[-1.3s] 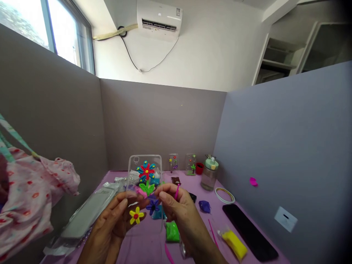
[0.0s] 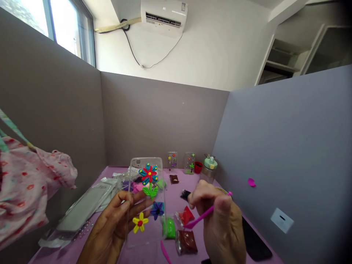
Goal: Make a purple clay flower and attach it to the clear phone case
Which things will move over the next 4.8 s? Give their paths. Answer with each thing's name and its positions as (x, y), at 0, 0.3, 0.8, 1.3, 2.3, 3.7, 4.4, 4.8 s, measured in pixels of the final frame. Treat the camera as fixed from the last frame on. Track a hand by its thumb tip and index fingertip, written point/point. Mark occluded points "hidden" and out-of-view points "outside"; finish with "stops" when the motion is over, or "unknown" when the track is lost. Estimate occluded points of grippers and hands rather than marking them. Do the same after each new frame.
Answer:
pink clay sculpting tool: (206, 214) (194, 200) (183, 202) (174, 213) (176, 217) (174, 222) (172, 222) (169, 219)
left hand: (136, 198)/(133, 204) (132, 198)/(134, 206) (133, 200)/(132, 209) stops
right hand: (225, 194)/(194, 209) (198, 194)/(182, 205) (180, 201)/(169, 204) (169, 212)/(158, 210) (171, 214)/(161, 214) (171, 216)/(160, 218) (167, 216)/(158, 215) (166, 215)/(155, 215)

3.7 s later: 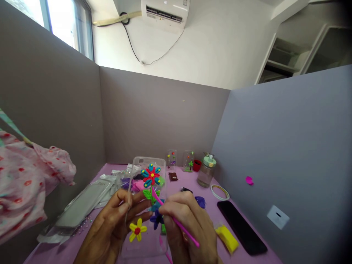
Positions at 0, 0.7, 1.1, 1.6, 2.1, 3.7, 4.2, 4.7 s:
clear phone case with red-teal, yellow and purple clay flowers: (147, 206) (147, 200) (147, 201) (145, 200) (140, 184) (183, 161) stops
left hand: (132, 199)/(131, 208) (133, 194)/(133, 203) (134, 195)/(133, 205) (133, 193)/(133, 200) (130, 185)/(130, 185) (146, 208)/(145, 205) (147, 209)/(145, 205) (145, 206)/(142, 203)
right hand: (172, 213)/(161, 215) (168, 213)/(159, 212) (167, 212)/(156, 212) (167, 214)/(157, 215) (172, 173)/(165, 182) (184, 159)/(185, 158) (183, 160)/(185, 159) (179, 158)/(180, 158)

